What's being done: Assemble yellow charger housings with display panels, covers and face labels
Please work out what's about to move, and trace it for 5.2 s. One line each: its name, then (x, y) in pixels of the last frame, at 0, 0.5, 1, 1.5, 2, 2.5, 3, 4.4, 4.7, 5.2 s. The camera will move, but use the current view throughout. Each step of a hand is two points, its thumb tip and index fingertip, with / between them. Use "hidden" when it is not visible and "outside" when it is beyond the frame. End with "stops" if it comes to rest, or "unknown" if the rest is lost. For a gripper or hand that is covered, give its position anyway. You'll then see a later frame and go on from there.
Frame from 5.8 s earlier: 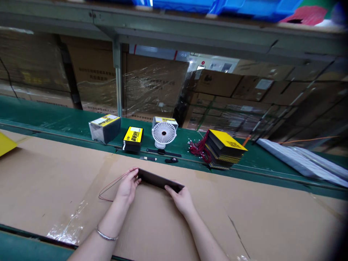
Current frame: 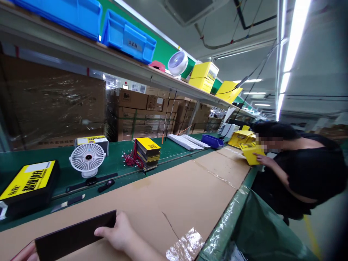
black and yellow display panel with red wire: (76, 236) (79, 232) (84, 229) (85, 222) (81, 224) (77, 228) (77, 228) (87, 218) (85, 218) (86, 221)
right hand: (94, 234)/(106, 218) (96, 230)/(105, 213) (98, 226)/(103, 211) (96, 222)/(100, 212) (92, 225)/(97, 213) (87, 231)/(91, 223) (85, 232)/(89, 225) (94, 222)/(97, 213) (93, 224)/(96, 215) (94, 225)/(96, 223)

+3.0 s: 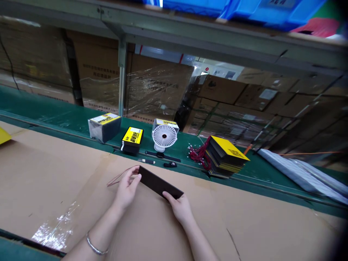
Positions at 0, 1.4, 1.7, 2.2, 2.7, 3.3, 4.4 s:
black and yellow display panel with red wire: (160, 183) (165, 182) (165, 181) (164, 183) (161, 182) (167, 184) (165, 187)
left hand: (140, 174)/(140, 167) (144, 180)/(143, 169) (142, 179)/(143, 168) (142, 181)/(142, 168) (145, 182)/(143, 169) (145, 181)/(144, 170) (146, 181)/(145, 174)
right hand: (165, 191)/(164, 187) (170, 188)/(170, 184) (169, 189)/(169, 184) (168, 190)/(168, 190) (170, 189)/(168, 186) (174, 187)/(172, 186) (179, 184)/(178, 179)

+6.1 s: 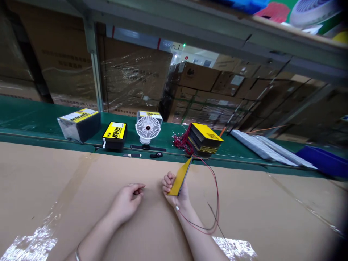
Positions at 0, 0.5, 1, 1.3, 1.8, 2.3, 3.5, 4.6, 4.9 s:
black and yellow display panel with red wire: (181, 178) (180, 180) (169, 181) (159, 185) (157, 187) (157, 189) (150, 202) (171, 186) (177, 188)
left hand: (142, 193)/(146, 186) (143, 193)/(147, 187) (144, 190)/(147, 183) (144, 196)/(151, 194) (145, 206)/(149, 199) (143, 209)/(148, 195) (133, 189)/(135, 183) (160, 254)/(166, 200) (160, 253)/(170, 213)
right hand: (178, 171)/(173, 178) (179, 170)/(173, 179) (177, 169)/(170, 172) (171, 169)/(162, 167) (169, 170)/(160, 168) (167, 170)/(160, 169) (157, 176)/(154, 184) (172, 169)/(164, 177) (173, 170)/(165, 178)

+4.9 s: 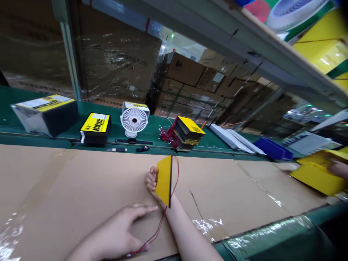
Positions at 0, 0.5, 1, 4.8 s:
black and yellow display panel with red wire: (164, 181) (160, 185) (144, 173) hidden
left hand: (147, 251)/(157, 207) (145, 242)/(156, 206) (142, 207)/(141, 183) (78, 244)/(96, 197)
right hand: (161, 163)/(152, 172) (156, 164)/(151, 172) (161, 162)/(155, 160) unknown

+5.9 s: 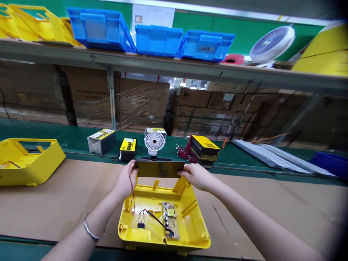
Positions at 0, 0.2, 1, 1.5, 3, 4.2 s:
black and yellow display panel with red wire: (159, 169) (159, 170) (160, 170) (157, 173) (153, 183) hidden
yellow charger housing: (162, 214) (162, 214) (162, 214) (162, 214) (166, 212) (164, 193)
left hand: (139, 168)/(140, 164) (138, 169)/(140, 170) (137, 171)/(139, 172) (140, 172)/(145, 167) (142, 173)/(140, 173) (150, 169)/(146, 160)
right hand: (181, 172)/(183, 178) (181, 172)/(183, 179) (181, 177)/(182, 179) (166, 175)/(158, 158) (154, 189)/(143, 184) (181, 173)/(180, 166)

